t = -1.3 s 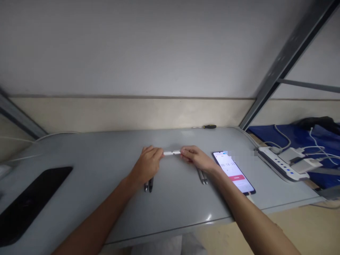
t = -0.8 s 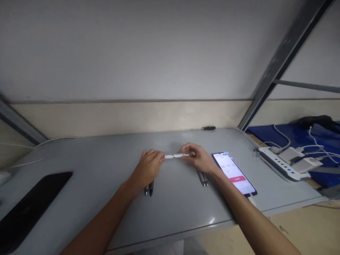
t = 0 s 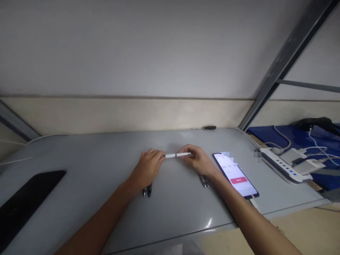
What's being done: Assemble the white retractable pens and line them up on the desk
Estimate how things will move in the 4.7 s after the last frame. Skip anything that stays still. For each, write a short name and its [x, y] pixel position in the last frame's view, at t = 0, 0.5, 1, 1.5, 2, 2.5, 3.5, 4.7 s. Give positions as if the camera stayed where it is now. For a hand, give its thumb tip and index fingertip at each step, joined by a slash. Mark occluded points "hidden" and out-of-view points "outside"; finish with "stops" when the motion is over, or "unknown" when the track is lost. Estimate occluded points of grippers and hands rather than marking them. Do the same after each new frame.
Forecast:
white retractable pen: [172, 156] [172, 156] [174, 155] [188, 144] [181, 149] [172, 156] stops
left hand: [165, 157]/[166, 161] [166, 158]/[168, 160] [165, 158]/[167, 160] [161, 154]/[167, 153] [161, 154]/[167, 153] [166, 158]/[168, 159] [165, 157]/[167, 158] [165, 158]/[166, 161]
right hand: [180, 157]/[180, 156] [182, 155]/[182, 159] [182, 157]/[181, 156] [187, 149]/[189, 146] [188, 151]/[187, 150] [181, 156]/[178, 155] [182, 154]/[183, 153] [181, 155]/[180, 154]

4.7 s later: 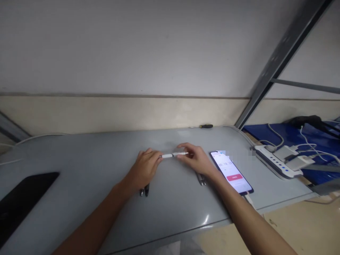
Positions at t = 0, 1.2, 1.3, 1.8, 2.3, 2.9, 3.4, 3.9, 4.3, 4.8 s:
white retractable pen: [169, 155] [202, 149] [202, 149] [203, 148] [200, 141] [204, 169] [206, 171] [205, 170] [206, 177] [206, 177]
black and clear retractable pen: [147, 189] [147, 189] [147, 189] [147, 189] [147, 189] [147, 189] [147, 189] [147, 189] [152, 182] [172, 163]
left hand: [162, 158]/[164, 161] [154, 157]/[154, 155] [154, 157]/[154, 155] [154, 158]/[154, 155] [154, 158]/[155, 156] [154, 158]/[154, 157] [154, 159]/[154, 158] [154, 159]/[154, 160] [155, 163]/[158, 157] [165, 167]/[170, 161]
right hand: [178, 155]/[177, 154] [201, 134]/[201, 132] [200, 134]/[200, 131] [200, 134]/[200, 132] [200, 142]/[199, 143] [203, 149]/[198, 149] [200, 149]/[197, 150] [200, 148]/[197, 149] [191, 147]/[188, 148] [171, 165]/[167, 159]

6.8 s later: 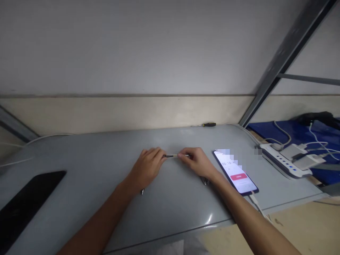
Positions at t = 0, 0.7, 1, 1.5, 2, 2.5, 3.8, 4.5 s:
black and clear retractable pen: [172, 156] [174, 157] [174, 158] [167, 151] [174, 152] [173, 158] stops
left hand: [165, 157]/[166, 160] [166, 159]/[165, 163] [167, 160]/[167, 162] [162, 154]/[168, 151] [163, 156]/[169, 153] [169, 161]/[169, 163] stops
right hand: [179, 156]/[179, 160] [180, 159]/[178, 157] [181, 158]/[178, 159] [189, 144]/[190, 141] [189, 150]/[184, 150] [179, 158]/[175, 157] [179, 156]/[180, 158] [179, 155]/[182, 163]

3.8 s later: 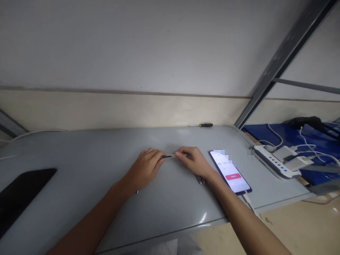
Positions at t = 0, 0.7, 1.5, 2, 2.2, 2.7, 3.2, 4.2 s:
black and clear retractable pen: [170, 156] [170, 157] [171, 155] [197, 145] [198, 148] [197, 147] [197, 147] [186, 152]
left hand: [165, 159]/[165, 160] [165, 160]/[166, 161] [164, 157]/[161, 160] [161, 155]/[161, 152] [160, 154]/[162, 152] [160, 155]/[161, 156] [159, 154]/[160, 156] [160, 156]/[160, 159]
right hand: [175, 156]/[177, 157] [176, 155]/[178, 163] [175, 154]/[179, 164] [195, 136]/[194, 128] [197, 136]/[197, 128] [195, 135]/[194, 129] [194, 136]/[193, 130] [185, 153]/[180, 148]

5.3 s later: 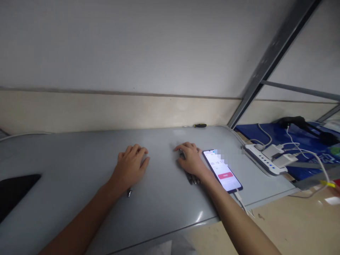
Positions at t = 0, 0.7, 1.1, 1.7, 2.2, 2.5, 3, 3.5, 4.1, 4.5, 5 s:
white retractable pen: [129, 193] [129, 193] [134, 174] [158, 161] [161, 155] [162, 156] [161, 154] [161, 154] [162, 154] [163, 155] [176, 141]
left hand: [148, 158]/[147, 156] [143, 157]/[139, 155] [140, 159]/[138, 156] [155, 163]/[159, 159] [155, 158]/[157, 157] [155, 158]/[156, 159] [153, 155]/[152, 163] [154, 156]/[155, 161] [155, 157]/[156, 159] [155, 157]/[157, 159] [151, 154]/[157, 151]
right hand: [183, 160]/[175, 151] [182, 162]/[174, 153] [182, 162]/[174, 153] [168, 160]/[167, 150] [174, 147]/[175, 162] [173, 149]/[177, 164] [171, 152]/[170, 155] [171, 154]/[171, 149] [172, 154]/[171, 149] [172, 154]/[169, 155] [182, 147]/[179, 144]

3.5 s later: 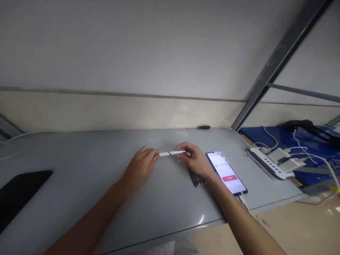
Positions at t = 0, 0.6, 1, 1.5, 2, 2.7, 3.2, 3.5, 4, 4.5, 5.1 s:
white retractable pen: [166, 154] [167, 154] [168, 155] [181, 142] [178, 145] [168, 155] stops
left hand: [159, 155]/[159, 161] [160, 157]/[161, 159] [160, 157]/[162, 159] [156, 154]/[161, 151] [156, 154]/[161, 151] [161, 158]/[162, 160] [161, 157]/[163, 158] [160, 157]/[162, 158] stops
right hand: [176, 155]/[176, 150] [177, 154]/[176, 150] [176, 154]/[174, 156] [186, 148]/[184, 145] [185, 150]/[181, 147] [176, 156]/[171, 153] [175, 156]/[174, 149] [177, 154]/[176, 151] [176, 155]/[176, 152] [178, 151]/[179, 155] [178, 152]/[178, 160]

